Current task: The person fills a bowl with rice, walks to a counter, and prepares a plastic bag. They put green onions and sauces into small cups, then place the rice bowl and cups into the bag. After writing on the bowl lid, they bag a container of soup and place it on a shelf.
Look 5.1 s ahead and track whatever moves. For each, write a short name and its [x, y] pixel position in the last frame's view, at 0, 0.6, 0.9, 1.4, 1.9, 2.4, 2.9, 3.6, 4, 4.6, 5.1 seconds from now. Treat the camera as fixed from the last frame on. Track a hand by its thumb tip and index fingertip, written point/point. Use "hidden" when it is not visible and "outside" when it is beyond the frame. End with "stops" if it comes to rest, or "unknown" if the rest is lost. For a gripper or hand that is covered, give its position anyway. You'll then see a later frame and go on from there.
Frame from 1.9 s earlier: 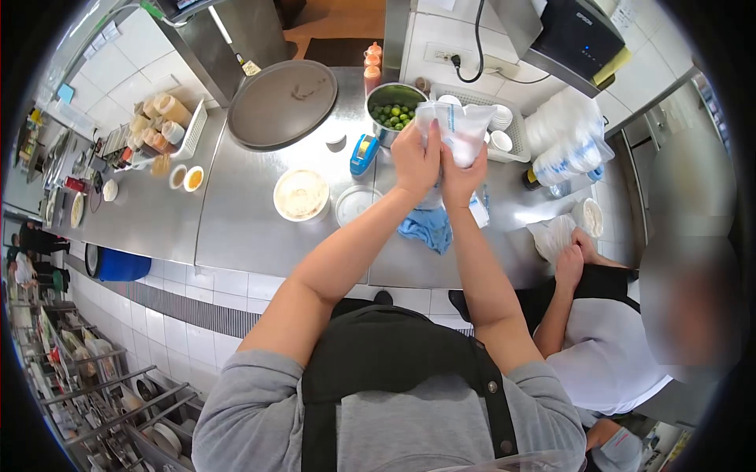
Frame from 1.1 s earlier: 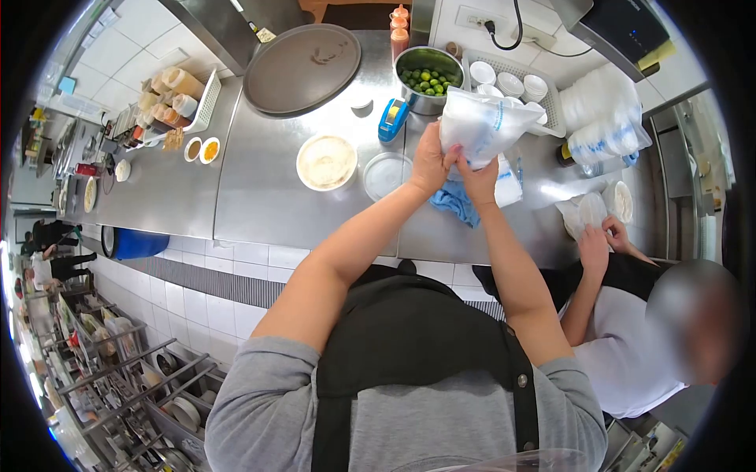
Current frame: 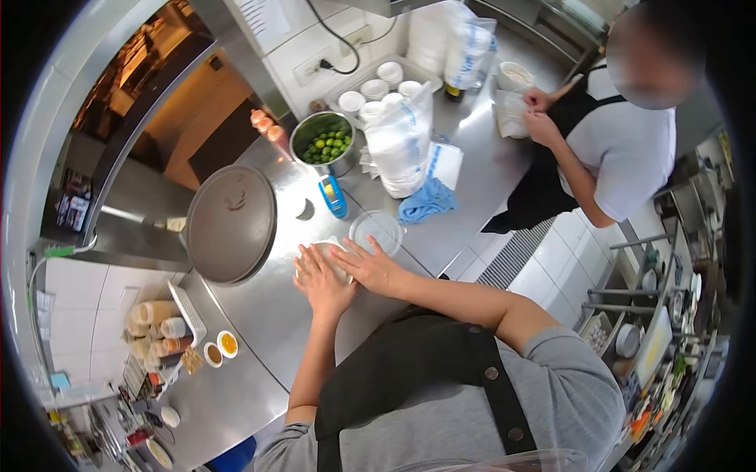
clear round bowl lid: [327, 263] [333, 263] [347, 260] [356, 244] [357, 253] stops
black marker with blue label: hidden hidden hidden hidden [452, 169] [481, 174] [467, 195] [467, 186] [465, 185] [441, 162] [396, 208]
left hand: [356, 278]/[311, 247] [360, 269]/[315, 248] [378, 261]/[334, 243] [384, 235]/[338, 233] [464, 172]/[428, 147] [480, 177]/[469, 168] [463, 200]/[451, 183] unknown
right hand: [356, 277]/[334, 256] [427, 220]/[428, 205] [434, 63]/[437, 41] [404, 6]/outside [463, 169]/[458, 156] [481, 185]/[459, 159] [476, 199]/[457, 182] [476, 193]/[459, 190] [474, 192]/[457, 188] [448, 159]/[445, 173] [371, 200]/[359, 217]

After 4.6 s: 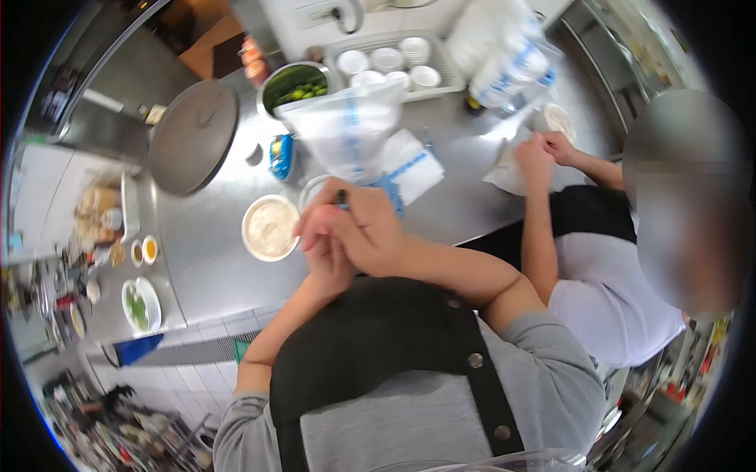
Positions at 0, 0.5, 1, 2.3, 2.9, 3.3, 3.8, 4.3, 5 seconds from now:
black marker with blue label: [341, 199] [267, 227] [270, 221] [268, 226] [274, 221] stops
left hand: [338, 234]/[345, 212] [237, 236]/[242, 246] [256, 242]/[266, 260] stops
right hand: [315, 216]/[316, 225] [243, 209]/[236, 216] [245, 215]/[259, 225] [249, 222]/[264, 230] [254, 216]/[269, 225] [255, 214]/[270, 224] [257, 212]/[271, 222] stops

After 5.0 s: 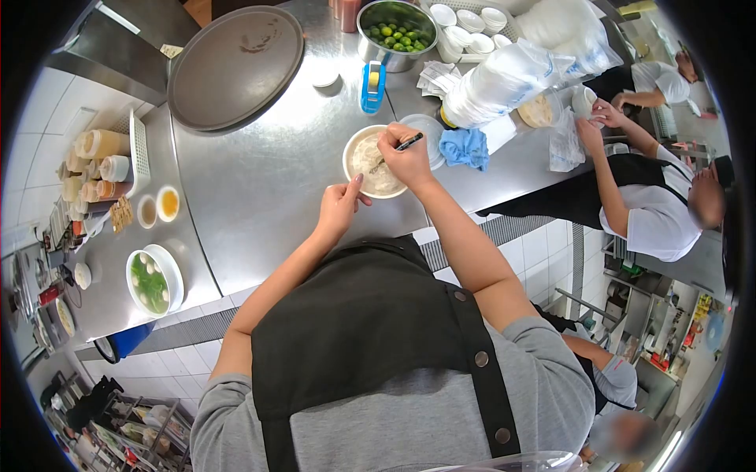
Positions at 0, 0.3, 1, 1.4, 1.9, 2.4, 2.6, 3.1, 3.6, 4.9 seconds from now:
black marker with blue label: [404, 144] [403, 143] [413, 140] [421, 139] [418, 138] [463, 146] [504, 152] [527, 170] [517, 148] hidden
black marker cap: hidden hidden hidden hidden hidden [386, 184] [413, 161] [484, 179] hidden hidden
left hand: [360, 174]/[365, 204] [360, 175]/[365, 205] [360, 175]/[365, 205] [360, 175]/[366, 205] [360, 177]/[365, 206] [392, 196]/[400, 180] [422, 172]/[428, 158] [498, 180]/[502, 168] [522, 164]/[523, 158] unknown
right hand: [381, 136]/[397, 146] [382, 134]/[398, 145] [391, 128]/[408, 141] [397, 126]/[413, 139] [396, 126]/[411, 139] [429, 120]/[437, 129] [492, 120]/[497, 147] [530, 139]/[539, 166] [567, 133]/[561, 123] unknown

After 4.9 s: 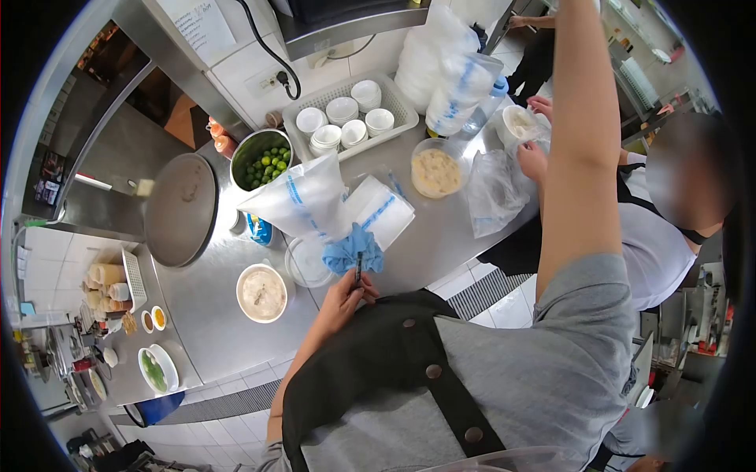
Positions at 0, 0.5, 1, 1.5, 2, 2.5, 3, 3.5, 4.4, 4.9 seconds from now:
black marker with blue label: hidden [388, 205] [454, 218] [439, 245] [452, 246] [439, 258] [474, 251] [478, 228] [467, 206] [465, 205]
clear plastic bag: hidden [418, 230] [421, 258] [412, 237] [417, 250] [440, 273] [448, 286] [433, 288] [427, 278] [424, 274]
clear round container of soup: [437, 170] [437, 170] [437, 170] [441, 175] [455, 184] [461, 215] [476, 239] [461, 257] [454, 254] [448, 254]

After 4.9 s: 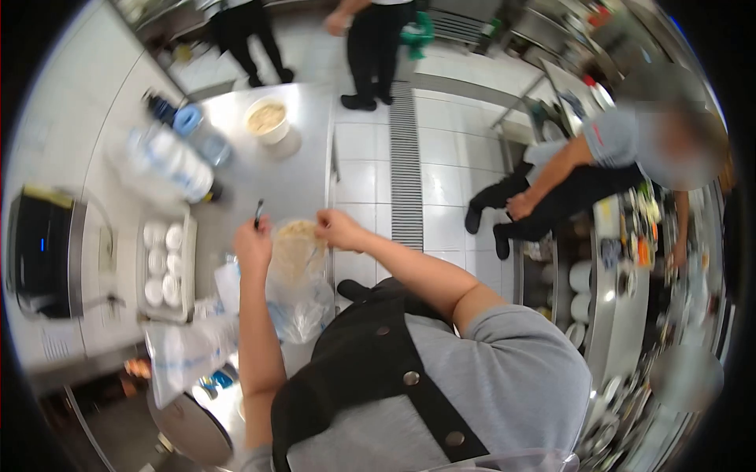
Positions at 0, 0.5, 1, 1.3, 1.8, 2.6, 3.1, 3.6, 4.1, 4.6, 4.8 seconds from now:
black marker with blue label: [257, 214] [317, 190] [274, 267] [251, 235] [215, 231] [261, 272] [302, 235] [281, 184] [323, 193] [296, 287] [308, 280]
clear plastic bag: [298, 283] [243, 264] [264, 215] [265, 208] [248, 198] [227, 232] [246, 237] [245, 247] [249, 244] stops
clear round container of soup: [295, 250] [271, 258] [290, 233] [290, 232] [283, 247] [269, 237] [276, 221] [291, 229] [272, 245] stops
left hand: [266, 224]/[264, 220] [303, 211]/[303, 204] [290, 260]/[268, 258] [265, 235]/[249, 234] [229, 229]/[225, 228] [254, 276]/[237, 245] [308, 252]/[296, 218] [284, 204]/[273, 201] [311, 214]/[313, 212] [306, 278]/[292, 276] [302, 274]/[295, 268]
right hand: [316, 231]/[323, 232] [298, 234]/[297, 228] [317, 220]/[315, 221] [317, 222]/[319, 227] [313, 222]/[313, 232] [301, 229]/[297, 235] [307, 231]/[306, 235] [306, 236]/[309, 237] [301, 247]/[292, 232] [311, 227]/[309, 215] [316, 246]/[307, 244]

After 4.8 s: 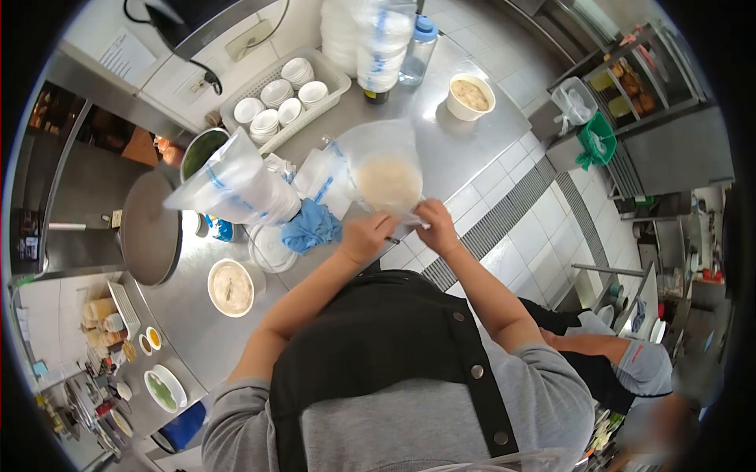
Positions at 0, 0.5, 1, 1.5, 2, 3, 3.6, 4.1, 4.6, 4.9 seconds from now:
black marker with blue label: [391, 240] [362, 220] [349, 279] [258, 401] [242, 471] [331, 447] [323, 456] [307, 457] [308, 460] [308, 465]
clear plastic bag: [382, 169] [382, 183] [375, 198] [259, 383] [222, 465] [185, 416] [170, 398] [171, 392] [170, 390] [172, 398]
clear round container of soup: [389, 184] [384, 188] [370, 202] [255, 392] outside [188, 416] [170, 398] [171, 392] [169, 390] [171, 398]
left hand: [391, 231]/[393, 222] [367, 226]/[364, 227] [346, 233]/[362, 230] [261, 402]/[274, 396] [235, 471]/[241, 465] [324, 444]/[331, 443] [316, 450]/[321, 448] [300, 452]/[305, 449] [301, 456]/[306, 452] [301, 461]/[306, 458]
right hand: [419, 223]/[417, 215] [417, 186]/[417, 189] [411, 198]/[410, 198] [291, 373]/[284, 364] [223, 468]/[225, 460] [187, 413]/[187, 408] [167, 396]/[167, 393] [182, 388]/[180, 384] [166, 387]/[168, 382] [180, 396]/[186, 392]

